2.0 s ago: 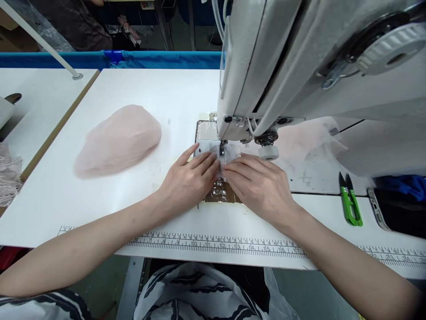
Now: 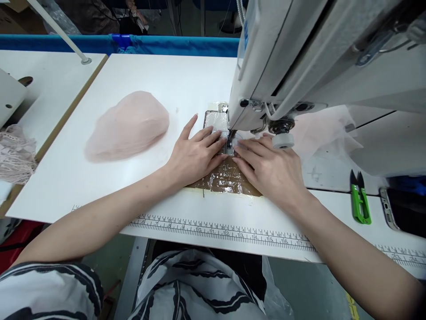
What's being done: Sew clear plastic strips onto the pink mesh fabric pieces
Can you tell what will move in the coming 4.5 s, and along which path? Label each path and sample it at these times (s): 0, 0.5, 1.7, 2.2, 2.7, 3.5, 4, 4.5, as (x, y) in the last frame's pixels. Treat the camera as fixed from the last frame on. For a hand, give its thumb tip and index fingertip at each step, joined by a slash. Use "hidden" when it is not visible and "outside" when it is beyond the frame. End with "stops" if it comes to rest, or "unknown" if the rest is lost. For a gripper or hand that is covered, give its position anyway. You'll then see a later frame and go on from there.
sheer pink mesh piece: (228, 144) (233, 149) (160, 185) (113, 128) (137, 126) (126, 126) stops
sheer pink mesh piece: hidden hidden hidden hidden hidden (294, 130) (312, 162) (263, 218)
left hand: (226, 153)/(229, 140) (225, 162)/(234, 151) (149, 176)/(164, 123) (57, 92)/(75, 101) (116, 107)/(122, 98) (247, 193)/(243, 188) (295, 173)/(296, 153) (255, 215)/(244, 191)
right hand: (238, 157)/(234, 149) (243, 160)/(233, 164) (153, 180)/(150, 163) (126, 107)/(112, 80) (163, 123)/(154, 101) (308, 139)/(293, 140) (345, 170)/(320, 170) (251, 198)/(270, 227)

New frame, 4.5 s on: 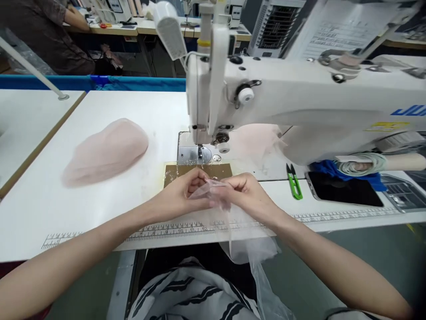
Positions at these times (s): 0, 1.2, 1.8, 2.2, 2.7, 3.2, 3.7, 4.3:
sheer pink mesh piece: (223, 203) (199, 194) (198, 194) (197, 195) (196, 198) (196, 202) (202, 195) (204, 186)
left hand: (217, 202)/(211, 189) (195, 173)/(198, 175) (195, 173)/(197, 175) (194, 173)/(196, 174) (196, 175)/(196, 174) (197, 178)/(197, 176) (197, 177)/(196, 175) (198, 175)/(205, 169)
right hand: (210, 188)/(228, 208) (202, 175)/(204, 172) (203, 172)/(201, 170) (203, 174)/(201, 170) (204, 178)/(198, 175) (209, 183)/(199, 191) (204, 172)/(203, 177) (210, 164)/(207, 161)

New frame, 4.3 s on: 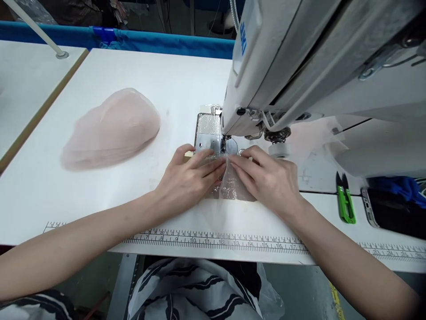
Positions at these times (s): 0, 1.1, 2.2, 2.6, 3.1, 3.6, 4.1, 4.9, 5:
sheer pink mesh piece: (225, 188) (227, 175) (234, 179) (235, 171) (233, 160) (227, 172) (225, 164) stops
left hand: (219, 175)/(229, 167) (227, 176)/(226, 158) (221, 183)/(215, 181) (216, 169)/(218, 175) (223, 163)/(213, 174) (218, 180)/(226, 176) (214, 177)/(227, 169) (217, 174)/(225, 169) (217, 178)/(224, 171)
right hand: (237, 161)/(230, 156) (234, 160)/(231, 148) (251, 174)/(251, 182) (235, 189)/(233, 171) (250, 159)/(234, 157) (244, 177)/(233, 183) (241, 171)/(232, 175) (236, 171)/(231, 173) (236, 173)/(231, 176)

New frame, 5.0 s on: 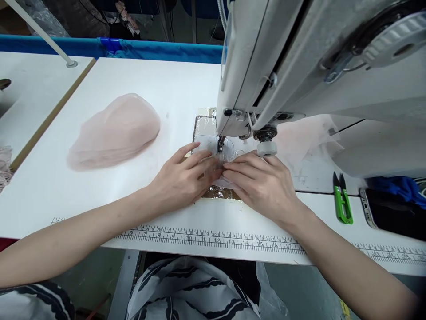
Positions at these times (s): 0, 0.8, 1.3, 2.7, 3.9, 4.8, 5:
sheer pink mesh piece: (221, 164) (220, 152) (220, 151) (218, 147) (223, 169) (224, 166) (225, 165)
left hand: (213, 177)/(220, 171) (211, 163)/(222, 158) (209, 168)/(220, 165) (213, 162)/(219, 149) (216, 169)/(221, 157) (219, 172)/(221, 155) (220, 172)/(221, 155)
right hand: (231, 173)/(227, 176) (230, 161)/(226, 160) (231, 165)/(226, 164) (231, 160)/(226, 155) (236, 160)/(228, 156) stops

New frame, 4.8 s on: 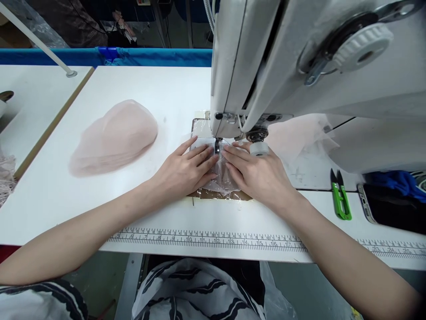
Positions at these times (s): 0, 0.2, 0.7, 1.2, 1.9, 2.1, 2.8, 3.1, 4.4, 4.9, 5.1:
sheer pink mesh piece: (222, 167) (222, 166) (220, 168) (217, 165) (216, 163) (216, 161) (215, 154) (215, 151) (204, 138) (212, 179) (215, 181)
left hand: (217, 173)/(218, 156) (217, 173)/(218, 156) (218, 196)/(219, 170) (208, 179)/(218, 169) (209, 175)/(217, 165) (209, 175)/(218, 167) (208, 173)/(216, 164) (214, 180)/(216, 162) (211, 166)/(205, 154) (207, 169)/(199, 165) (208, 167)/(206, 169)
right hand: (231, 162)/(224, 155) (231, 162)/(225, 155) (218, 206)/(219, 169) (227, 180)/(220, 182) (228, 178)/(220, 182) (229, 174)/(219, 179) (226, 172)/(218, 170) (224, 172)/(218, 166) (232, 163)/(223, 158) (237, 178)/(224, 191) (226, 175)/(218, 155)

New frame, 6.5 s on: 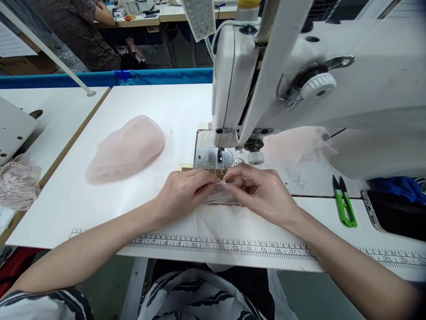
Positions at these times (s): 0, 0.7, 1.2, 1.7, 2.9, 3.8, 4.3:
sheer pink mesh piece: (222, 206) (221, 207) (220, 208) (225, 198) (225, 184) stops
left hand: (216, 182)/(217, 183) (216, 183)/(214, 185) (217, 187)/(222, 184) (214, 186)/(215, 186) (217, 178)/(221, 170) (220, 178)/(221, 168) (218, 176)/(222, 165)
right hand: (226, 185)/(224, 185) (227, 186)/(221, 186) (234, 198)/(227, 203) (228, 178)/(222, 182) (229, 171)/(227, 164) (230, 170)/(230, 160) (230, 169)/(230, 159)

